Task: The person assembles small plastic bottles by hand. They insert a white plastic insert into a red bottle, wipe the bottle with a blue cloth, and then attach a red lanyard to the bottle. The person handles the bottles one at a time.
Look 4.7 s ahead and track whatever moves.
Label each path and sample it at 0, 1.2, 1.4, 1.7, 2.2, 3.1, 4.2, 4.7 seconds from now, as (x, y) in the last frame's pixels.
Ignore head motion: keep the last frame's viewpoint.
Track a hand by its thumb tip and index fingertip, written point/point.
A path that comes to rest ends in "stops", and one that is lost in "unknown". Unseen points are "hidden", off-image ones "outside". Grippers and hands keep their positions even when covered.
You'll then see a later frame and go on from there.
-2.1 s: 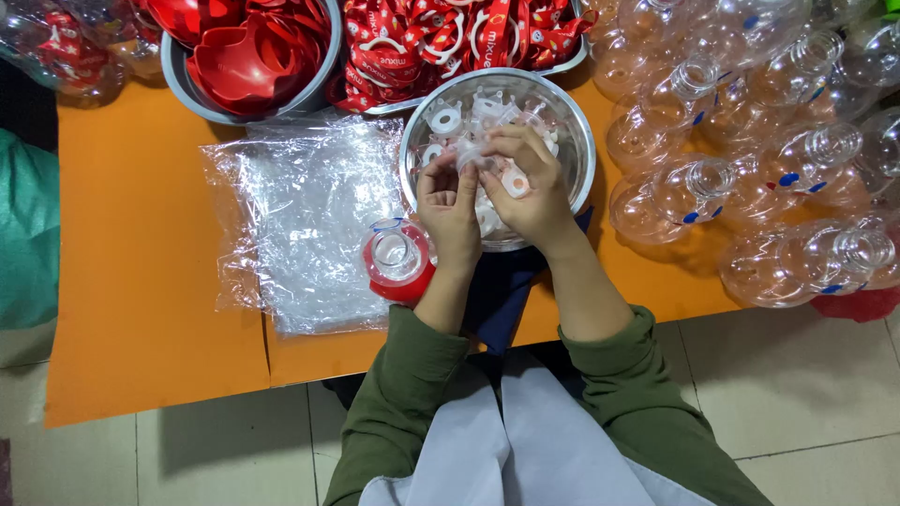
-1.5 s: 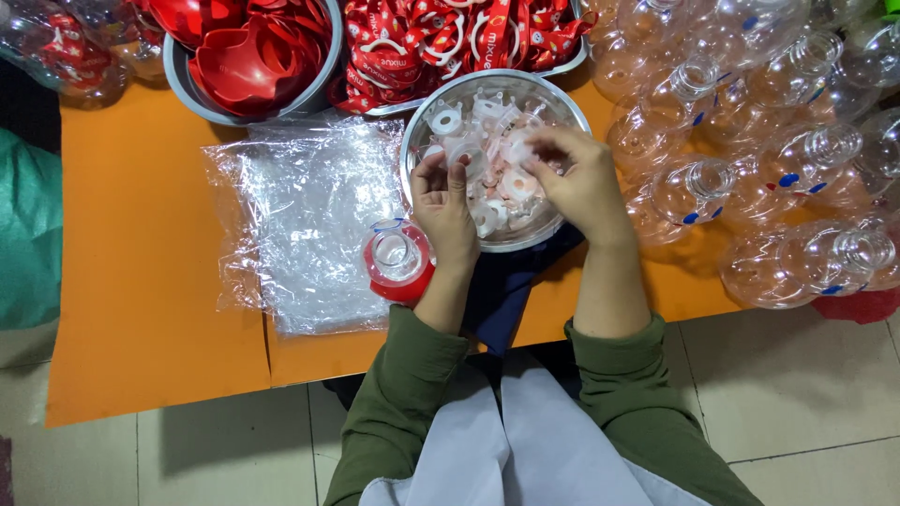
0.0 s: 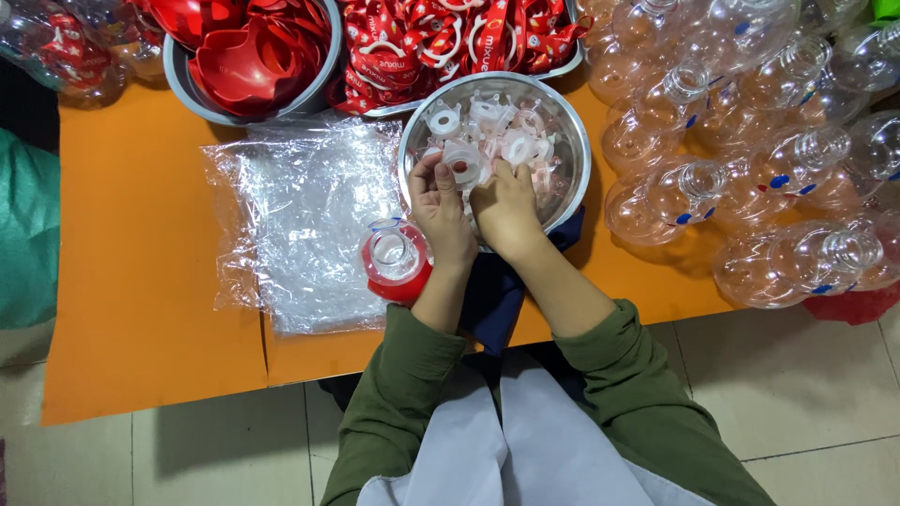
small pale pink plastic plug: hidden hidden hidden hidden hidden (510, 162) (485, 169) (479, 174)
left hand: (440, 168)/(437, 158) (442, 169)/(441, 159) (442, 170)/(439, 160) (443, 170)/(439, 160) (436, 172)/(435, 162) (448, 169)/(447, 151) (454, 169)/(448, 148) (464, 172)/(449, 148)
right hand: (476, 197)/(481, 204) (483, 209)/(479, 208) (486, 218)/(479, 216) (470, 209)/(478, 207) (480, 201)/(493, 196) (508, 163)/(511, 152) (487, 166)/(489, 159) (482, 167)/(485, 168)

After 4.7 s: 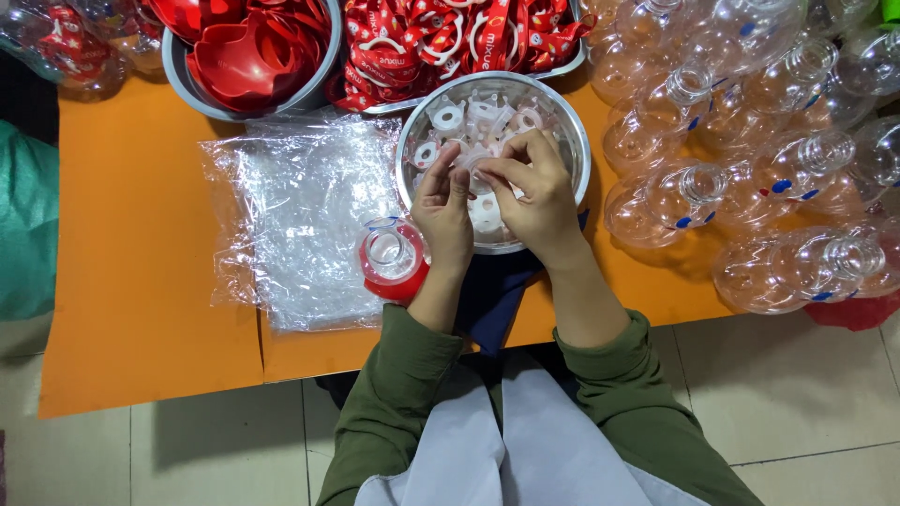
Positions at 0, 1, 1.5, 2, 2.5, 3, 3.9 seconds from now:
right hand: (480, 164)/(482, 166) (478, 160)/(476, 167) (474, 169)/(485, 127) (481, 167)/(481, 141) (472, 164)/(475, 135) (476, 170)/(482, 142) (476, 157)/(480, 161)

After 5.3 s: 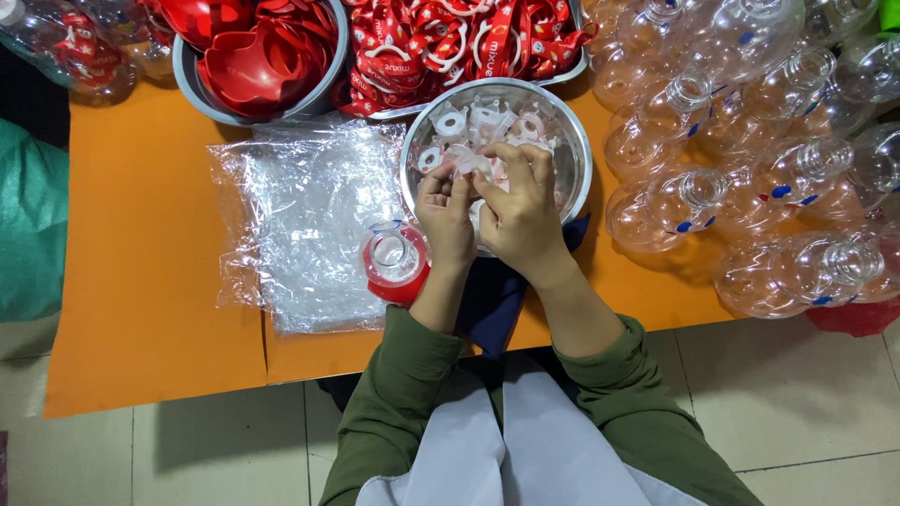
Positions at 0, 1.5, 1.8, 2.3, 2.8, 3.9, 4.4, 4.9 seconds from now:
left hand: (460, 173)/(453, 163) (471, 171)/(457, 158) (472, 175)/(454, 161) (482, 175)/(462, 158) (467, 172)/(448, 154) stops
right hand: (489, 183)/(474, 182) (485, 171)/(490, 165) (478, 173)/(480, 167) (498, 164)/(504, 165) (508, 202)/(504, 194) (492, 213)/(493, 201) (498, 215)/(496, 207) (513, 201)/(515, 174)

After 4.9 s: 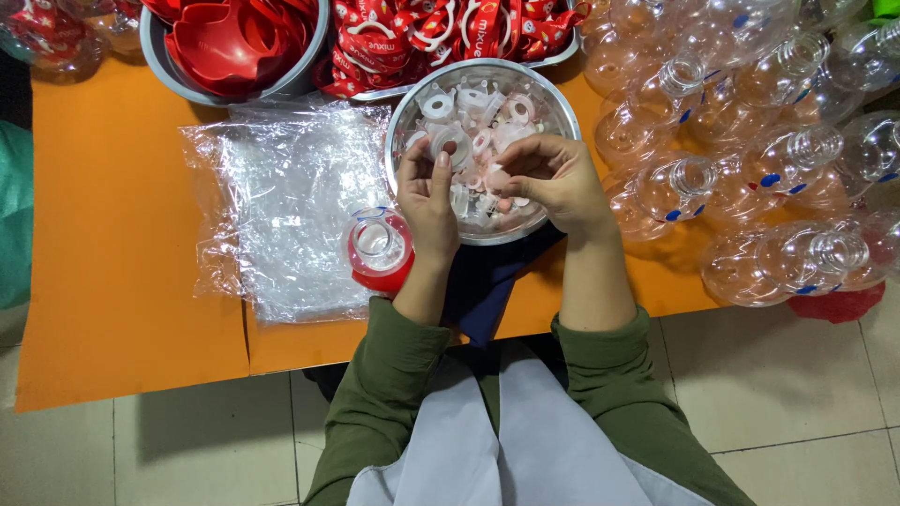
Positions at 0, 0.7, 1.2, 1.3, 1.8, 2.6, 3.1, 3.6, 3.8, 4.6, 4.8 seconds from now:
left hand: (445, 158)/(429, 138) (426, 155)/(437, 137) (428, 156)/(435, 140) (429, 156)/(437, 142) (432, 152)/(438, 139) (433, 156)/(438, 142) (442, 155)/(440, 140) stops
right hand: (498, 188)/(501, 160) (499, 165)/(501, 164) (504, 207)/(503, 206) (501, 206)/(505, 202) (496, 195)/(508, 193) (503, 174)/(501, 171) (504, 187)/(500, 177) (515, 197)/(510, 185) (510, 202)/(513, 191) (496, 197)/(500, 186) (498, 198)/(501, 186)

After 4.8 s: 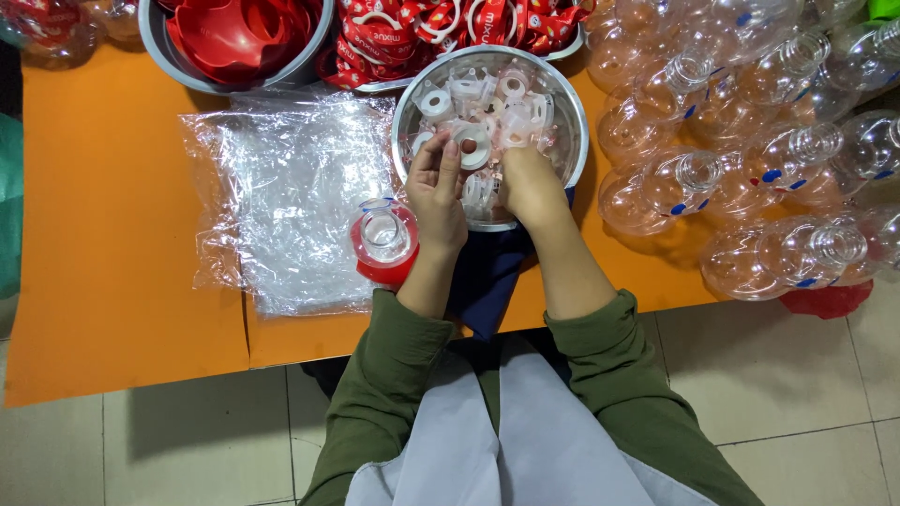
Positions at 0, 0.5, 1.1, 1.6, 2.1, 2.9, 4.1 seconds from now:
left hand: (452, 146)/(451, 132) (453, 146)/(450, 131) (472, 155)/(453, 128) (490, 163)/(460, 127) (480, 161)/(457, 126) (481, 158)/(462, 126) (476, 152)/(461, 132)
right hand: (502, 192)/(506, 180) (508, 149)/(510, 142) (497, 145)/(503, 141) (497, 139)/(497, 137) (487, 140)/(485, 144) (483, 148)/(489, 119) (478, 157)/(482, 131)

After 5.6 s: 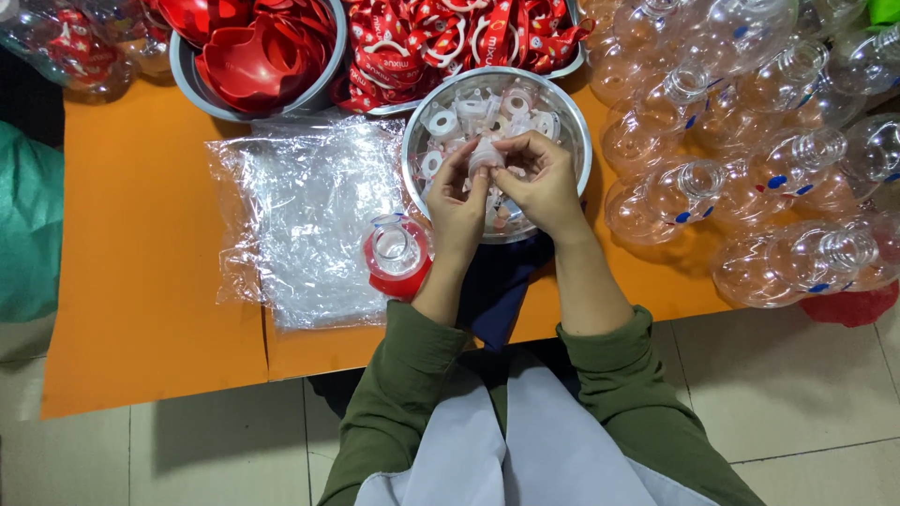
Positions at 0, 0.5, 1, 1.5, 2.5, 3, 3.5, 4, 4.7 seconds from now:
left hand: (483, 167)/(470, 138) (484, 162)/(474, 151) (485, 164)/(481, 160) (486, 168)/(484, 163) (486, 164)/(481, 160) (478, 160)/(471, 158) (494, 164)/(486, 158) stops

